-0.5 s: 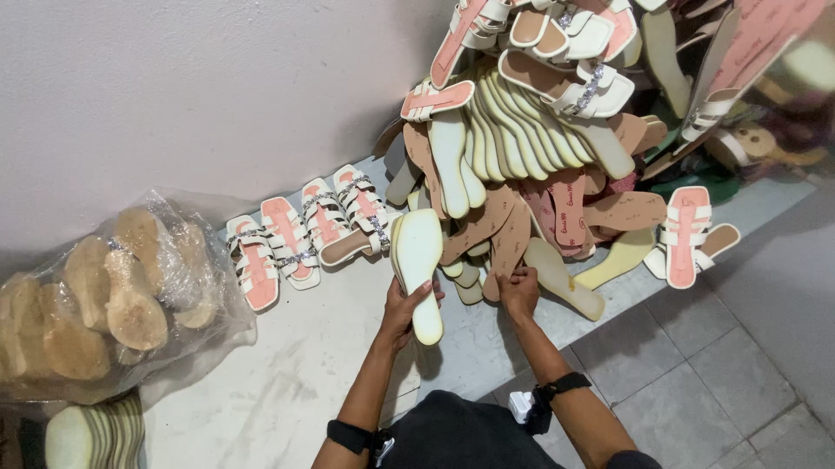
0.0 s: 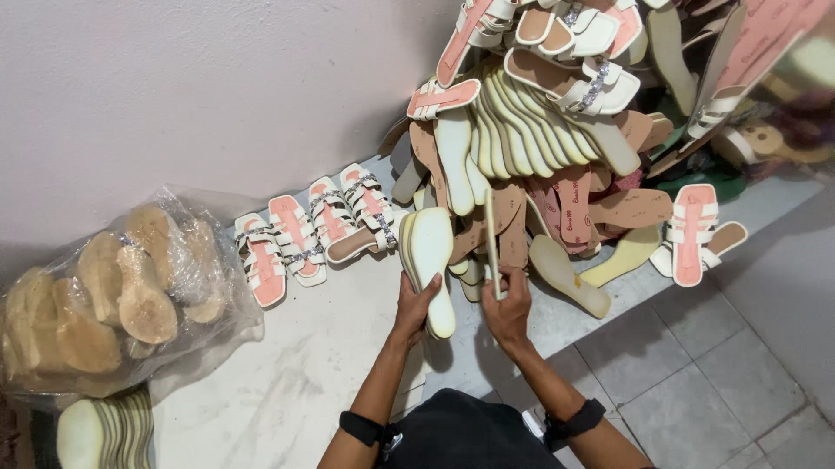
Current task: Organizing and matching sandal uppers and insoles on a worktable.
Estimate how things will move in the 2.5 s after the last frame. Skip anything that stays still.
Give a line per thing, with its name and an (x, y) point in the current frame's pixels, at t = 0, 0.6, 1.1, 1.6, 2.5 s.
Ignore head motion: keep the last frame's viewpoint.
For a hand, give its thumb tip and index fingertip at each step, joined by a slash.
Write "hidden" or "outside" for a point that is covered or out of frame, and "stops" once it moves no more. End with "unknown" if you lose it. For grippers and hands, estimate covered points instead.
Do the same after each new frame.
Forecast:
stack of cream insoles: (427, 264) (417, 262) (414, 272) (409, 267) (432, 284)
tan and cream insole: (492, 244) (431, 258) (424, 271) (419, 265) (441, 276)
tan and cream insole: (474, 231) (474, 231) (474, 231) (475, 226) (456, 289)
left hand: (439, 276)/(423, 265) (428, 279)/(421, 263) (430, 289)/(418, 270) (427, 286)/(412, 266) (453, 302)/(431, 277)
right hand: (489, 281)/(498, 270) (427, 315)/(433, 283) (490, 260)/(504, 252) (481, 233)/(492, 237) (453, 282)/(466, 280)

